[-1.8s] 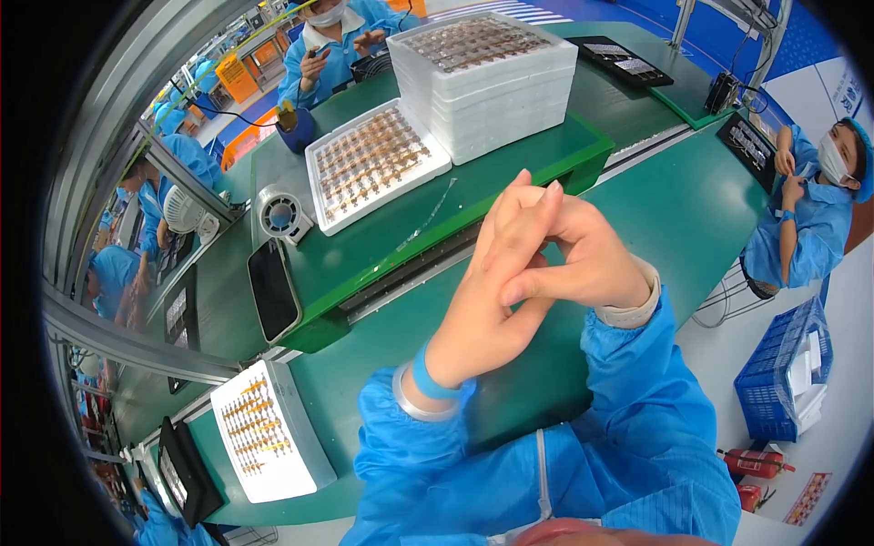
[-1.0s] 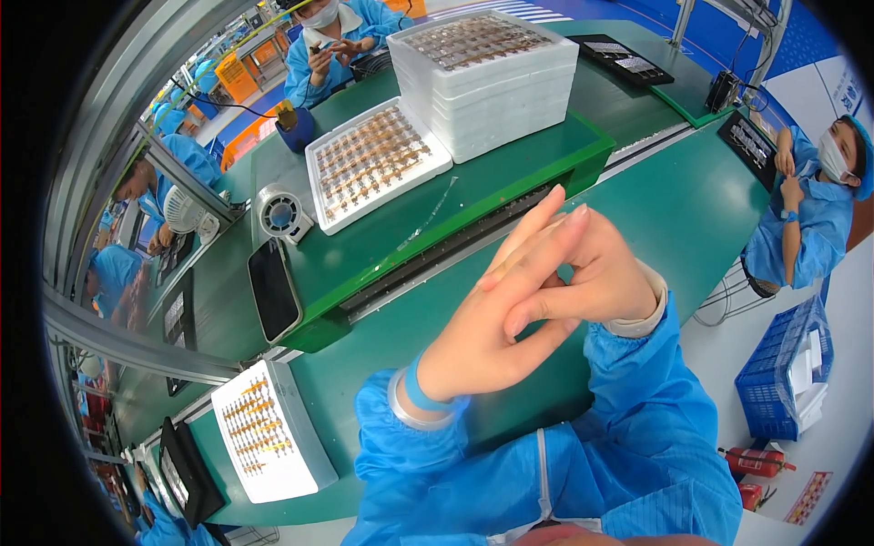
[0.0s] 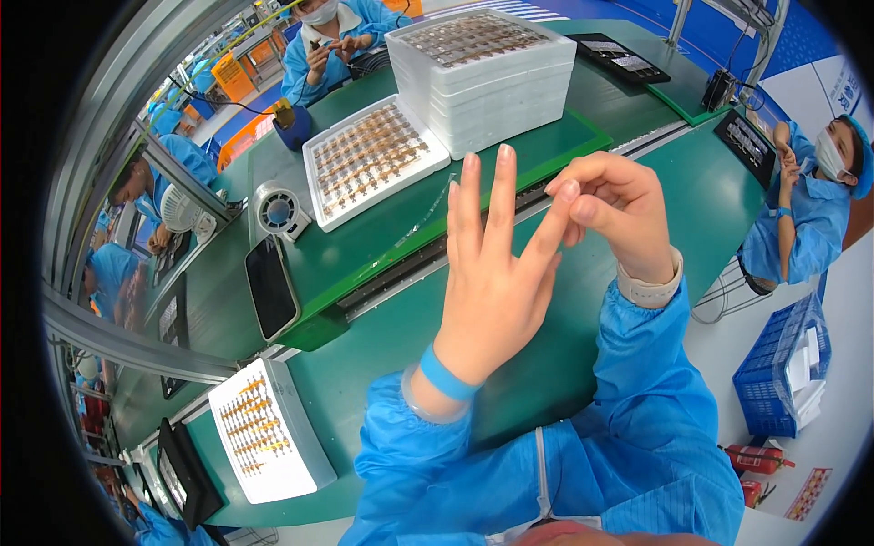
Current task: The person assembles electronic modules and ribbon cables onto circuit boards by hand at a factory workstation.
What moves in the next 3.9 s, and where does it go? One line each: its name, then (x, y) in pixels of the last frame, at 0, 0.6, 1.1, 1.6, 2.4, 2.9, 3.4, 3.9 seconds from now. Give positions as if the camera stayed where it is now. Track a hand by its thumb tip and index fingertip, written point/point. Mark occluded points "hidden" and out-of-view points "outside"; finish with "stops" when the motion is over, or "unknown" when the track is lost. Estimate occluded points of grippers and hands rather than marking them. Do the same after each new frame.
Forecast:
left hand: (541, 253)/(574, 187) (529, 251)/(582, 197) (550, 261)/(588, 221) (551, 255)/(551, 229) (548, 268)/(556, 253) (551, 271)/(556, 259) (549, 270)/(557, 251) (566, 282)/(552, 286)
right hand: (567, 205)/(555, 189) (557, 182)/(540, 166) (521, 262)/(522, 222) (534, 252)/(528, 214) (535, 231)/(525, 215) (537, 223)/(534, 218) (532, 217)/(531, 215) (555, 208)/(551, 228)

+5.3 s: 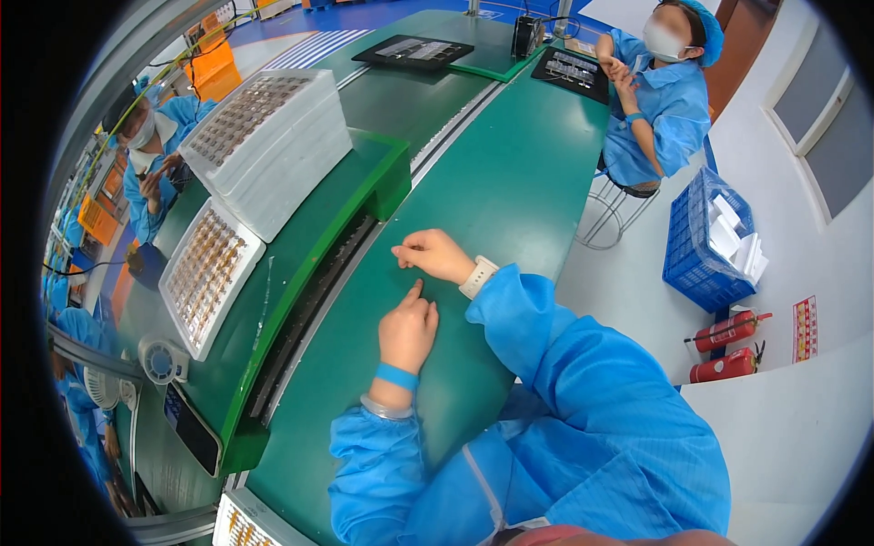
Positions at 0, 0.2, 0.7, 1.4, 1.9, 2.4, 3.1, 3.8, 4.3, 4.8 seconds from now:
left hand: (432, 306)/(423, 314) (431, 306)/(423, 314) (432, 305)/(422, 314) (433, 305)/(422, 316) (455, 350)/(448, 356) (416, 477)/(414, 481) outside outside outside outside
right hand: (393, 251)/(400, 263) (392, 251)/(400, 263) (393, 250)/(399, 263) (394, 248)/(402, 262) (393, 250)/(399, 264) (357, 435)/(371, 425) (320, 434)/(334, 431) stops

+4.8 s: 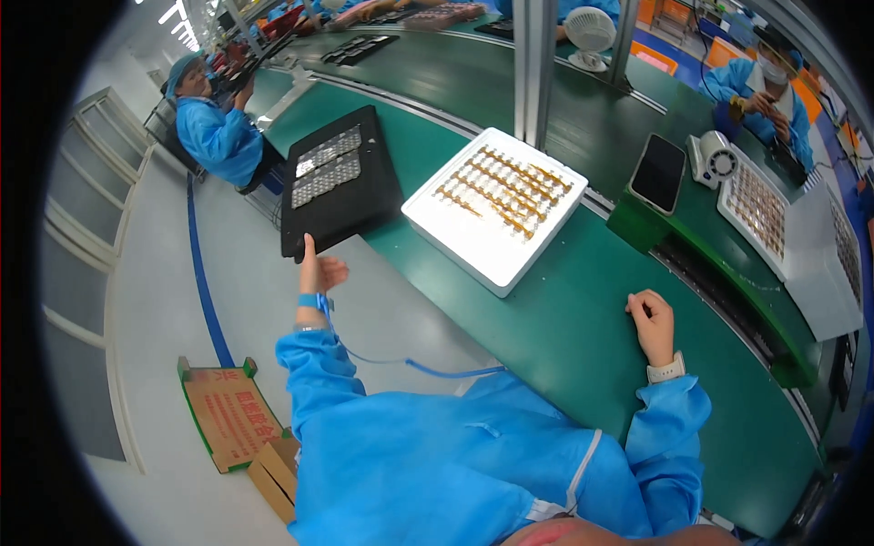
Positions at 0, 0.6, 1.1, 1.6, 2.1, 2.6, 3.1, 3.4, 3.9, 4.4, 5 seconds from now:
stack of black trays with circuit boards: (339, 182) (325, 193) (276, 204) (565, 295) (663, 373) (637, 357) stops
bunch of orange ribbon cables: hidden hidden hidden hidden hidden hidden hidden hidden (511, 224) (498, 225) (657, 340)
left hand: (310, 234)/(328, 252) (298, 234)/(305, 224) (214, 294)/(231, 273) (322, 161)/(329, 143) (596, 265)/(608, 279) (553, 275)/(557, 247) (586, 322)/(610, 270) (602, 401)/(644, 362) (562, 311)/(589, 275) (476, 221)/(482, 212) (626, 334)/(650, 326)
right hand: (630, 297)/(632, 310) (630, 303)/(631, 315) (598, 289)/(596, 301) (712, 310)/(679, 276) (728, 416)/(730, 391) (698, 397)/(717, 378) (712, 402)/(742, 375) (653, 376)/(679, 334) (661, 385)/(687, 341) (661, 385)/(686, 339) (674, 344)/(648, 346)

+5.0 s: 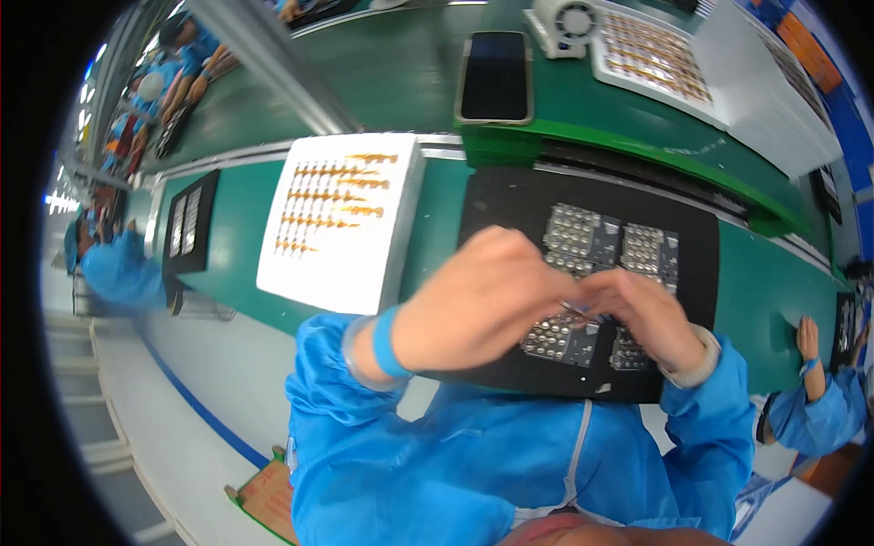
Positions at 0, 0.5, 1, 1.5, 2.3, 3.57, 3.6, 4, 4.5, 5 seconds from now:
bunch of orange ribbon cables: (576, 308) (618, 284) (630, 302) (640, 316) (640, 316) (640, 316) (640, 316) hidden hidden hidden
silver ring: hidden hidden hidden hidden (776, 264) (700, 252) (708, 245) (752, 220) (736, 230) (746, 229)
left hand: (535, 309)/(559, 294) (582, 307)/(595, 259) (570, 285)/(585, 269) (536, 276)/(548, 263) (617, 288)/(634, 273) (679, 257)/(684, 248) (681, 261)/(688, 245) (676, 316)/(726, 314) stops
right hand: (611, 283)/(578, 297) (618, 294)/(610, 314) (613, 316)/(627, 290) (802, 318)/(810, 313) (783, 271)/(780, 262) (688, 268)/(705, 229) (696, 265)/(713, 225) (747, 242)/(755, 200) (731, 256)/(736, 211) (744, 253)/(745, 209)

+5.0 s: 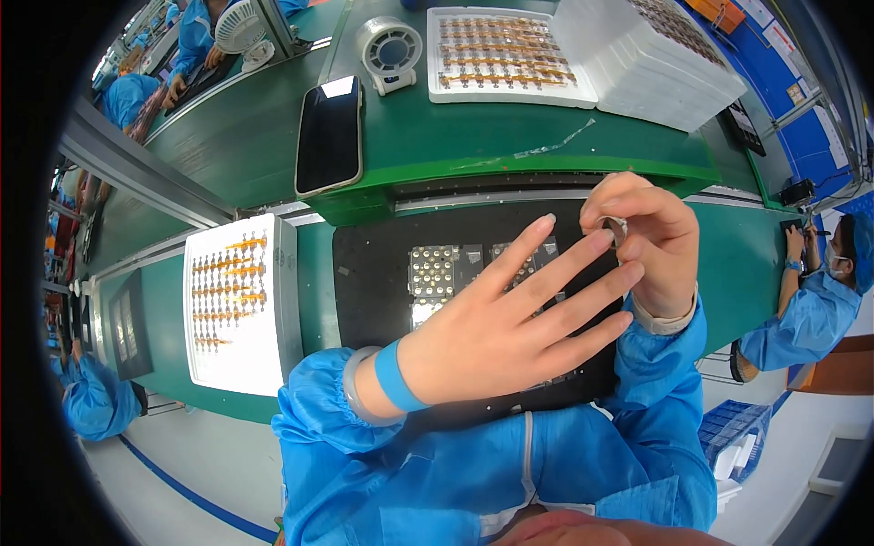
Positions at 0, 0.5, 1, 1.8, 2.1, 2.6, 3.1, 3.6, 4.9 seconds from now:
silver ring: (613, 229) (628, 259) (579, 290) (571, 295) (564, 297) (563, 310) (557, 315) (554, 321) hidden
left hand: (564, 331)/(621, 317) (560, 320)/(609, 303) (558, 320)/(575, 307) (557, 321)/(570, 308) (546, 328)/(557, 314) (552, 333)/(555, 316) (539, 340)/(568, 307) (552, 336)/(558, 318) (544, 333)/(586, 283)
right hand: (617, 256)/(607, 208) (614, 294)/(608, 246) (583, 308)/(574, 279) (581, 302)/(570, 281) (574, 307)/(567, 282) (576, 320)/(573, 297) (569, 321)/(568, 303) (567, 322)/(563, 306) unknown

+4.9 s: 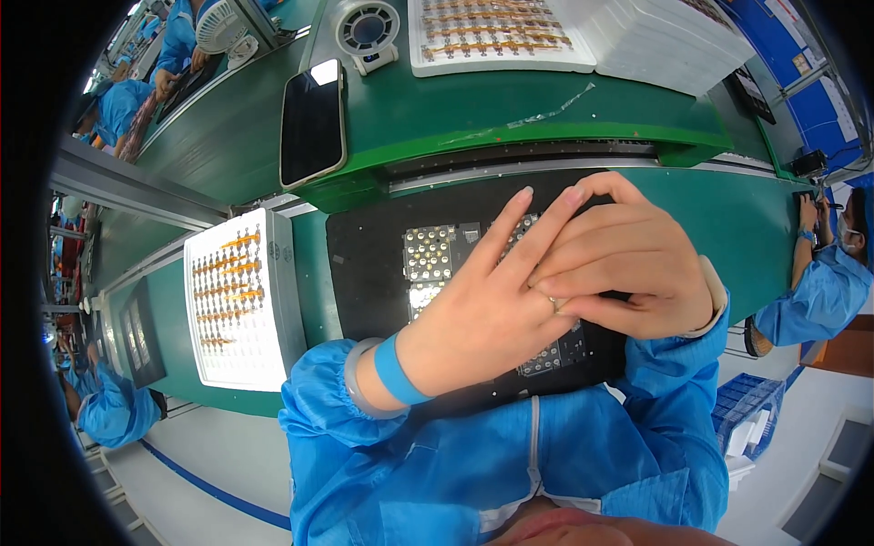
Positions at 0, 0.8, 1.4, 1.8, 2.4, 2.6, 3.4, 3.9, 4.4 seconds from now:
silver ring: hidden (539, 280) (510, 270) (553, 359) (673, 348) (680, 365) (670, 378) hidden hidden
left hand: (547, 315)/(591, 260) (546, 295)/(589, 269) (547, 310)/(522, 317) (341, 335)/(594, 228) (693, 290)/(722, 295) (703, 309)/(719, 312) (714, 375)/(728, 352) (649, 305)/(643, 291) (657, 276)/(650, 266)

